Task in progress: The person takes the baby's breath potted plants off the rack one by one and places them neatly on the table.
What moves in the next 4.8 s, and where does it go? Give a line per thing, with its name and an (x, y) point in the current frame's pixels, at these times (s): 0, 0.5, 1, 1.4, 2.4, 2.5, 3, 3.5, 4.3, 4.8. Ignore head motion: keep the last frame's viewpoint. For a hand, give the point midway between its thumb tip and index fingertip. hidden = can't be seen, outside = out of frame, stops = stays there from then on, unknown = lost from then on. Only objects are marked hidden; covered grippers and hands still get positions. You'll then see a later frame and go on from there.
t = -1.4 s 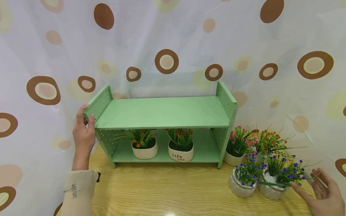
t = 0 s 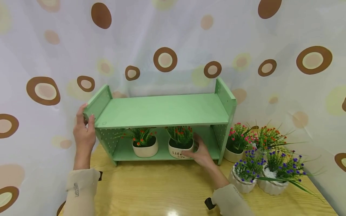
orange flowers in cream 'Life' pot: (181, 144) (181, 145) (187, 150) (193, 156) (199, 171) (199, 172) (200, 175) (197, 178) stops
right hand: (193, 141) (191, 142) (195, 148) (200, 155) (208, 169) (208, 169) (207, 172) (204, 176) (204, 176) (206, 167)

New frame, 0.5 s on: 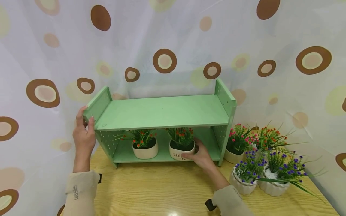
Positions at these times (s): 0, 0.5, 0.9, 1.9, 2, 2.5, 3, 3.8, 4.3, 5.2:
orange flowers in cream 'Life' pot: (182, 146) (188, 151) (193, 157) (199, 172) (200, 173) (200, 177) (198, 179) stops
right hand: (191, 143) (195, 149) (201, 156) (209, 170) (208, 171) (208, 173) (205, 177) (205, 177) (206, 168) (236, 113)

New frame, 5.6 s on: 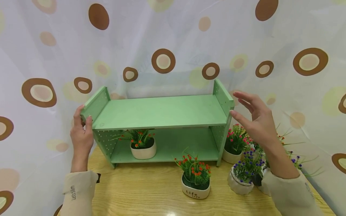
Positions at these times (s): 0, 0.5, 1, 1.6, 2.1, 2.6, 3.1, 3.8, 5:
orange flowers in plain cream pot: (143, 145) (143, 145) (143, 145) (143, 145) (143, 145) (145, 143) (148, 146) (150, 158) (157, 179)
left hand: (94, 111) (94, 116) (115, 134) (123, 140) (142, 145) (149, 143) (151, 145) (152, 158) (159, 177)

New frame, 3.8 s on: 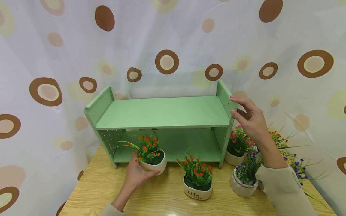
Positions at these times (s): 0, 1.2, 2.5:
orange flowers in plain cream pot: (152, 158) (159, 179) hidden
left hand: (155, 158) (161, 177) unknown

